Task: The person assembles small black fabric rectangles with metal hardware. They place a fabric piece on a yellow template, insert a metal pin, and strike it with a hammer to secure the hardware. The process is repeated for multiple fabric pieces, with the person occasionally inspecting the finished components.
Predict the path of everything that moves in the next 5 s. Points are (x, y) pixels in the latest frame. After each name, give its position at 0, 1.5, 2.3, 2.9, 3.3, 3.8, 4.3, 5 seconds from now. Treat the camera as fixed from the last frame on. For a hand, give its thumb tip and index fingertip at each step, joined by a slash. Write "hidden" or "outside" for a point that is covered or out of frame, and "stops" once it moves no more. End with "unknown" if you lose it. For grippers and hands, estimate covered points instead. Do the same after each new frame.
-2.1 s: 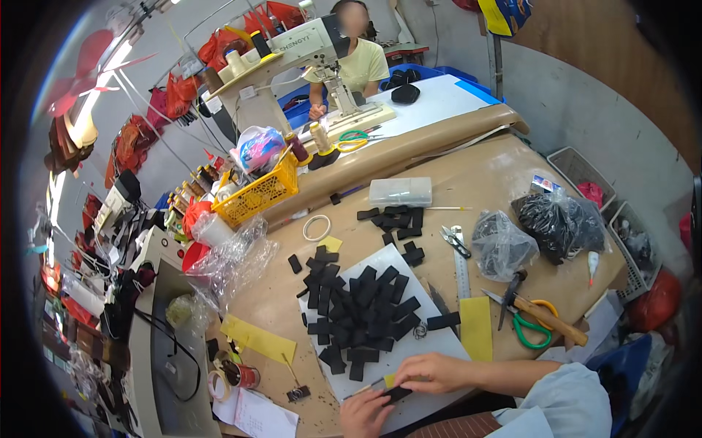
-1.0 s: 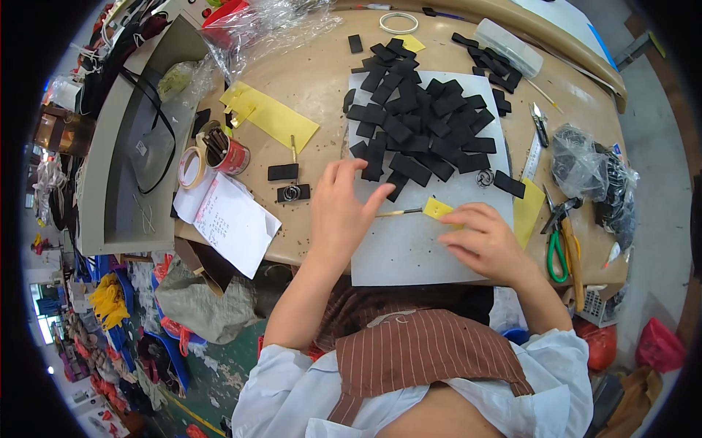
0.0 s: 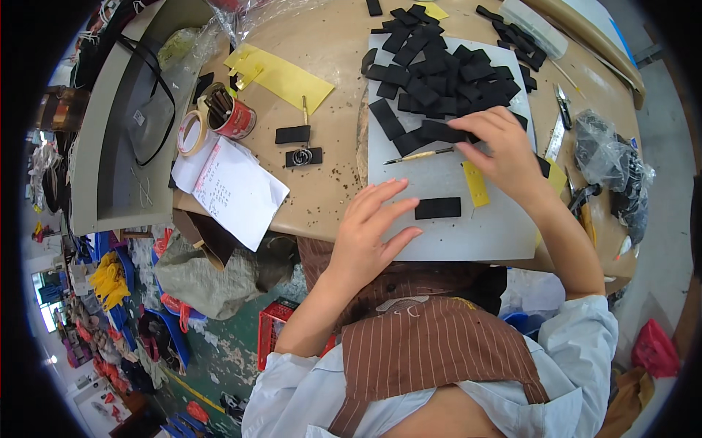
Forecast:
yellow template with holes: (476, 184) (476, 184) (476, 184) (476, 184) (473, 183) (451, 208) (433, 208) (438, 203)
black fabric rectangle: (443, 131) (435, 209) (436, 208) (435, 208) (437, 208) (429, 209) (428, 211) hidden
left hand: (415, 231)/(413, 202) (409, 235)/(417, 217) (411, 229)/(418, 214) (410, 228)/(420, 214) (411, 230)/(420, 215) (412, 232)/(421, 213) (424, 230)/(411, 172) (413, 226)/(411, 177)
right hand: (466, 146)/(457, 126) (467, 225)/(461, 211) (462, 220)/(456, 181) (468, 224)/(465, 206) (476, 186)/(485, 170) (458, 203)/(456, 200) (438, 204)/(442, 205) (469, 230)/(465, 214)

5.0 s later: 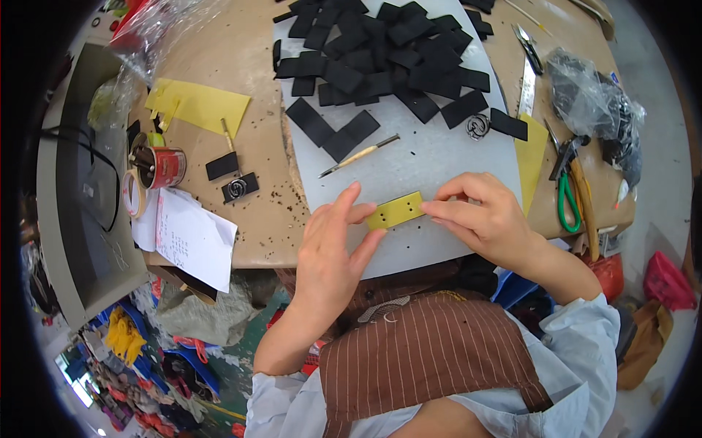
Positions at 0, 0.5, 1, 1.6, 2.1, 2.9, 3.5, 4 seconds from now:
yellow template with holes: (394, 211) (394, 212) (395, 216) (408, 218) (404, 225) stops
slim metal hole punch: (360, 155) (360, 155) (376, 147) (394, 173) (403, 171) (428, 174) (424, 174) (389, 154)
claw hammer with wooden handle: (579, 184) (579, 184) (579, 184) (579, 184) (579, 184) (677, 169) hidden (485, 203)
left hand: (376, 233)/(356, 184) (377, 230)/(360, 180) (367, 187)/(369, 155) (409, 192)/(405, 185) (410, 188)/(401, 187) (424, 194)/(415, 188) (426, 198)/(407, 196) (402, 177)/(392, 175)
right hand: (442, 224)/(432, 210) (428, 218)/(421, 204) (432, 213)/(422, 210) (431, 211)/(426, 206) (457, 199)/(445, 192) (679, 172)/(651, 170) unknown

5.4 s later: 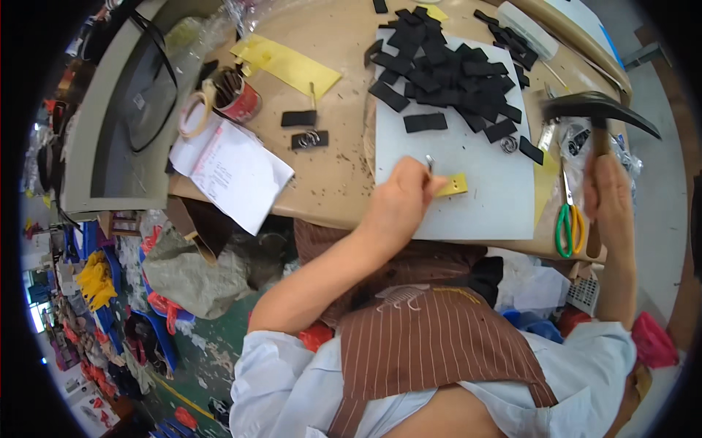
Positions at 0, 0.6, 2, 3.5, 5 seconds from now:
slim metal hole punch: (430, 170) hidden (432, 132) stops
claw hammer with wooden handle: (600, 137) (578, 205) stops
black fabric rectangle: hidden (443, 186) (477, 156) (486, 195) (487, 187)
round metal logo ornament: (509, 143) (512, 142) (523, 235) (497, 202) (490, 187)
left hand: (438, 183)/(420, 181) (435, 137)/(437, 113) (470, 172)/(468, 161) (471, 206)/(480, 193) (474, 199)/(471, 178)
right hand: (592, 165)/(582, 178) (522, 170)/(516, 149) (516, 238)/(522, 223) (494, 216)/(501, 205) (493, 201)/(492, 182)

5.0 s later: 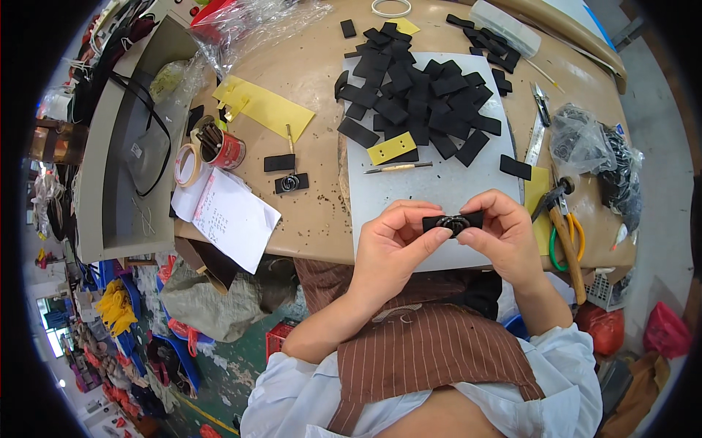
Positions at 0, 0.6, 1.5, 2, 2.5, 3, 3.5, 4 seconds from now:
black fabric rectangle: (452, 222) (457, 232) (448, 228) (455, 232) (459, 253) (453, 241) (457, 237) (448, 237)
round metal logo ornament: (453, 224) (457, 235) (450, 229) (455, 233) (460, 254) (454, 245) (457, 239) (448, 239)
left hand: (443, 234)/(439, 212) (443, 243)/(446, 228) (430, 223)/(443, 218) (428, 226)/(437, 254) (433, 248)/(439, 270) (444, 250)/(441, 254) (416, 231)/(436, 256) (422, 245)/(420, 255)
right hand: (463, 233)/(462, 213) (460, 244)/(466, 224) (447, 251)/(451, 209) (451, 260)/(455, 211) (448, 281)/(442, 246) (463, 256)/(457, 248) (474, 233)/(467, 245) (468, 235)/(464, 253)

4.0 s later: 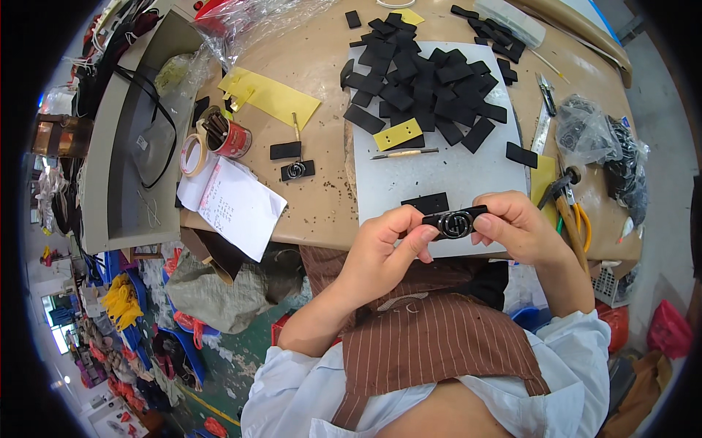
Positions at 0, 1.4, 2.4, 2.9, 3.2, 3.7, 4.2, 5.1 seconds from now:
yellow template with holes: (397, 134) (397, 134) (397, 134) (397, 134) (410, 130) (427, 164) (425, 176) (419, 184)
black fabric rectangle: (424, 204) (424, 204) (424, 204) (319, 154) stops
black fabric rectangle: (455, 222) (310, 174) stops
black fabric rectangle: (522, 154) (522, 154) (522, 154) (522, 154) (501, 160) (488, 162) stops
round metal logo ornament: (455, 224) (309, 174) stops
left hand: (430, 230)/(428, 240) (278, 192)/(269, 188) (413, 228)/(405, 178) (332, 176)/(323, 152) (396, 148)/(396, 130) (410, 166)/(421, 146) (397, 196)/(414, 183) (381, 208)/(397, 192)
right hand: (476, 220)/(471, 240) (505, 199)/(498, 203) (499, 209)/(496, 204) (543, 177)/(548, 154) (525, 177)/(527, 156) (579, 143)/(578, 130) (575, 151)/(578, 136) (582, 147)/(584, 139)

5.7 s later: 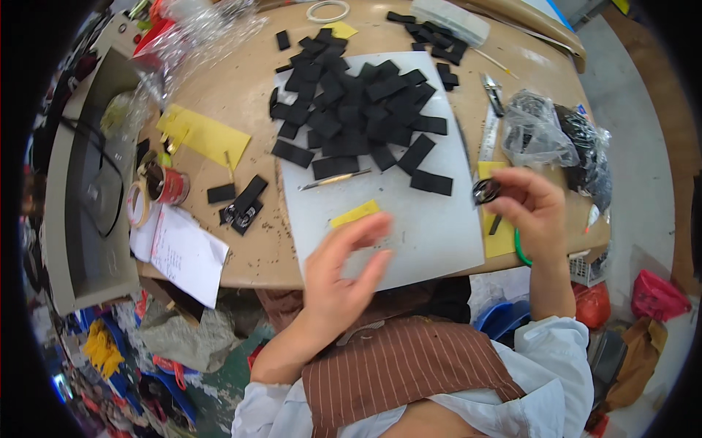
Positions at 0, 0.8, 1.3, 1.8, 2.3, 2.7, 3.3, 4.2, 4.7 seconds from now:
round metal logo ornament: (486, 192) (399, 228) (396, 233) (397, 242) (395, 233) (391, 227) (387, 230) (384, 230) hidden
left hand: (381, 251)/(380, 217) (395, 243)/(396, 218) (384, 244)/(381, 219) (377, 230)/(388, 231) (343, 221)/(382, 220) (355, 234)/(377, 219) (383, 252)/(382, 222) (375, 250)/(377, 220) unknown
right hand: (495, 202)/(492, 174) (416, 216)/(413, 215) (411, 232)/(398, 218) (415, 232)/(399, 223) (419, 210)/(395, 212) (410, 205)/(390, 205) (400, 215)/(388, 203) (399, 218)/(391, 206) unknown

